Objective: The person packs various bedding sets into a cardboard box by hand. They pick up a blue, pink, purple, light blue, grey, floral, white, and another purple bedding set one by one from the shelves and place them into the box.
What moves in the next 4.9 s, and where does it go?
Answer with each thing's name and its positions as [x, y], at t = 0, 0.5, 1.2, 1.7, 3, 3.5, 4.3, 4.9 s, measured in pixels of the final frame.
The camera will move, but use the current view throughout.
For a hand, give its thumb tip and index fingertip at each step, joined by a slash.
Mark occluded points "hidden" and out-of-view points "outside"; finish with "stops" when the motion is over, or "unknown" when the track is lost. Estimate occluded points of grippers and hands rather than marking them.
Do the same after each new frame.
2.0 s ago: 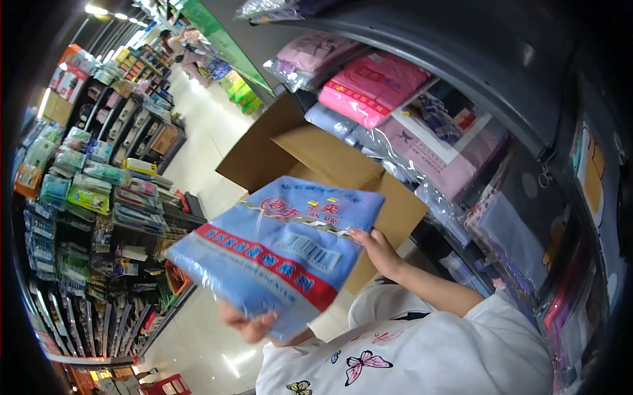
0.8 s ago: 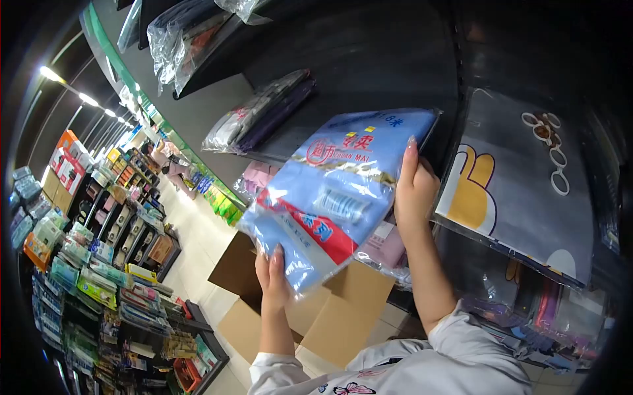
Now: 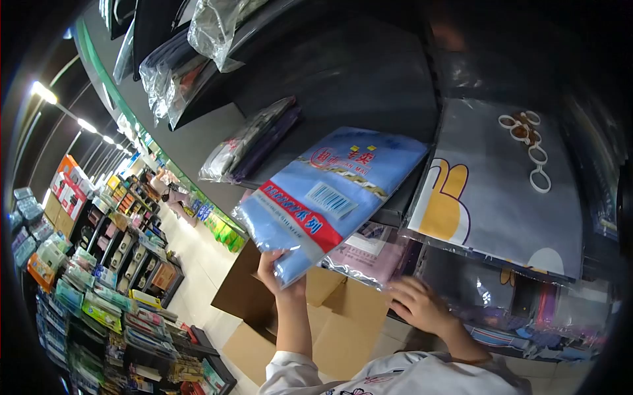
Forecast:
blue bedding set with red stripe: [331, 193] [364, 158] [383, 167] stops
left hand: [275, 251]/[277, 233] [358, 201]/[340, 182] [379, 354]/[360, 349] [399, 372]/[380, 362] [401, 381]/[401, 368] [371, 385]/[376, 375] [325, 359]/[306, 351] [327, 358]/[308, 352]
right hand: [393, 305]/[392, 290] [448, 334]/[455, 328] [448, 353]/[454, 348] [443, 358]/[453, 349] [446, 365]/[447, 354] [425, 370]/[422, 358] [409, 381]/[410, 369] [415, 364]/[422, 349]

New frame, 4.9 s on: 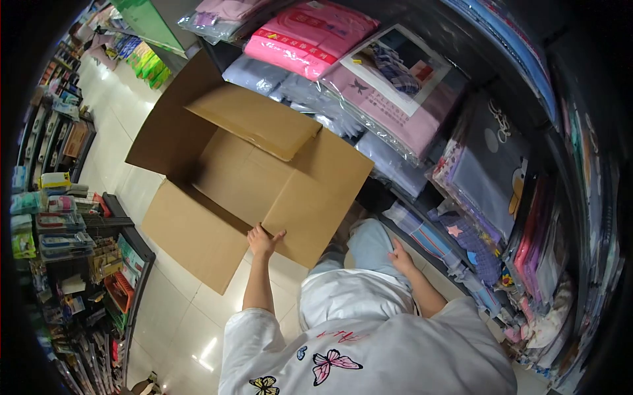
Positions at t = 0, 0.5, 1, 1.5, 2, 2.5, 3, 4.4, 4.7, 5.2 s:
pale pink bedding set with plaid photo: [396, 87] [396, 87] [396, 87] [396, 87] [396, 87] [396, 87] [396, 87] [237, 297] [235, 261] [267, 194]
left hand: [285, 234]/[257, 223] [286, 238]/[258, 224] [286, 237]/[258, 223] [283, 230]/[259, 223] [278, 223]/[257, 217] [304, 233]/[296, 225] [325, 212]/[323, 208] [253, 327]/[260, 329] [247, 288]/[249, 297] [283, 240]/[297, 239]
right hand: [388, 256]/[395, 239] [390, 275]/[391, 256] [395, 269]/[403, 247] [393, 261]/[403, 239] [405, 206]/[401, 209] [413, 161]/[402, 154] [424, 140]/[404, 150] [316, 286]/[328, 276] [296, 267]/[295, 257] [289, 198]/[294, 200]

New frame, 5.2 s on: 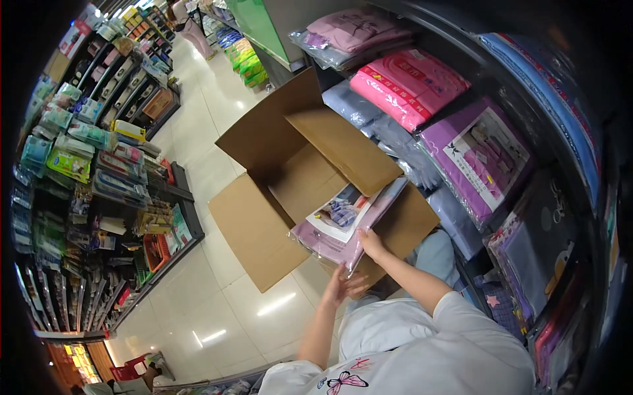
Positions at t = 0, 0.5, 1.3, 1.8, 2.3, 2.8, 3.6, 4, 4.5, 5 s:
pale pink bedding set with plaid photo: [344, 219] [342, 203] [330, 198] [335, 196] [322, 191] stops
purple bedding set with photo: [480, 158] [480, 158] [480, 158] [480, 158] [480, 158] [480, 158] [415, 208] [364, 241] [335, 275] [346, 227]
left hand: [343, 264]/[354, 267] [337, 237]/[331, 228] [319, 222]/[317, 214] [331, 226]/[318, 222] [357, 254]/[338, 246] [319, 253]/[313, 251] [368, 242]/[371, 244] [302, 270]/[305, 264] [281, 282]/[280, 287] [321, 254]/[316, 250]
right hand: [359, 229]/[362, 232] [353, 227]/[359, 225] [399, 276]/[402, 258] [451, 217]/[448, 212] [480, 204]/[454, 213] [484, 203]/[460, 219] [416, 272]/[414, 264] [396, 273]/[384, 275] [354, 308]/[356, 301] [366, 248]/[372, 248]

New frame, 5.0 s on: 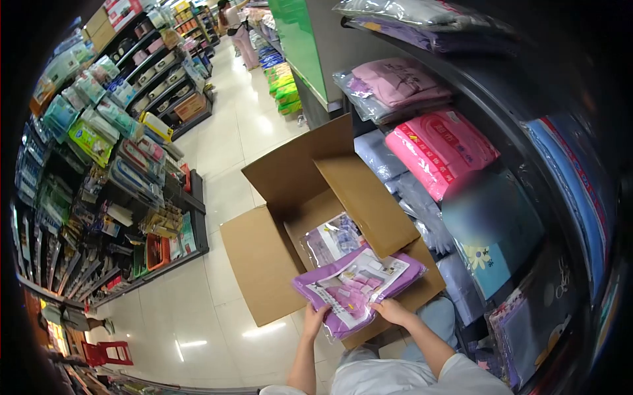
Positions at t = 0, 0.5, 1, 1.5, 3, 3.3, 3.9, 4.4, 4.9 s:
purple bedding set with photo: [356, 283] [358, 279] [341, 249] [339, 249] [333, 239] stops
light blue floral bedding set: [492, 232] [492, 232] [492, 232] [492, 232] [492, 232] [492, 232] [445, 279] [355, 315] [312, 320]
left hand: [327, 305]/[322, 299] [335, 300]/[323, 291] [329, 258]/[319, 254] [349, 279]/[333, 271] [347, 312]/[334, 302] [385, 329]/[383, 325] [406, 304]/[406, 300] [326, 341]/[323, 344] [279, 345]/[282, 352]
right hand: [372, 306]/[377, 306] [374, 302]/[376, 305] [367, 261]/[373, 255] [362, 257]/[372, 249] [488, 285]/[469, 286] [485, 291]/[465, 295] [417, 364]/[423, 354] [396, 356]/[391, 356] [348, 349]/[346, 341]

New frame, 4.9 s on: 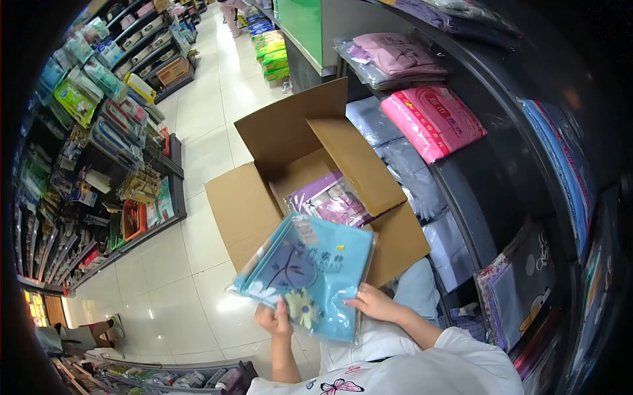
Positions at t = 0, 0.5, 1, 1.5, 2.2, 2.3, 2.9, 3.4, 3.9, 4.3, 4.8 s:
light blue floral bedding set: [309, 275] [338, 224] [329, 215] stops
grey cartoon duck bedding set: [519, 284] [519, 284] [519, 284] [519, 284] [519, 284] [519, 284] [519, 284] [519, 284] [519, 284] [507, 298] [504, 295]
left hand: [279, 300]/[281, 309] [317, 237]/[314, 235] [315, 230]/[304, 225] [331, 237]/[331, 231] [330, 238]/[321, 228] [330, 237]/[321, 227] [368, 296]/[360, 282] [515, 306]/[519, 293] [504, 294]/[500, 273] [500, 299]/[496, 278] [474, 309]/[457, 292]
right hand: [349, 302]/[345, 295] [358, 242]/[366, 244] [347, 226]/[345, 241] [348, 219]/[345, 244] [383, 272]/[375, 285] [394, 288]/[383, 299] [420, 326]/[408, 329] [401, 394]/outside [422, 387]/[416, 390] [480, 364]/[473, 359] [493, 358]/[485, 353]

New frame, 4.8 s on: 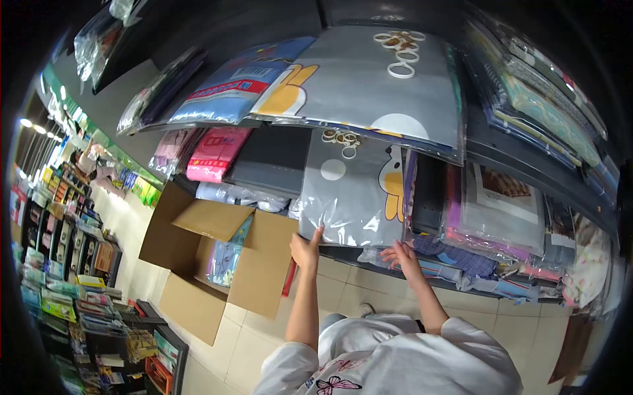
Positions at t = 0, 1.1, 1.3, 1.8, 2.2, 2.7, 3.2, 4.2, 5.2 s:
grey cartoon duck bedding set: [354, 190] [268, 254] [235, 268] [204, 280] [223, 263] stops
left hand: [321, 229]/[298, 232] [233, 288]/[238, 302] [196, 296]/[203, 309] [188, 306]/[197, 313] [219, 285]/[225, 292] [231, 276]/[233, 278] [234, 282]/[236, 288] [232, 271]/[228, 284] [277, 296]/[270, 293]
right hand: [396, 242]/[388, 245] [282, 276]/[290, 273] [242, 282]/[250, 278] [205, 264]/[214, 266] [229, 251]/[233, 248] [226, 274]/[228, 266] [230, 275]/[233, 267] [229, 281]/[228, 275] [315, 272]/[318, 268]

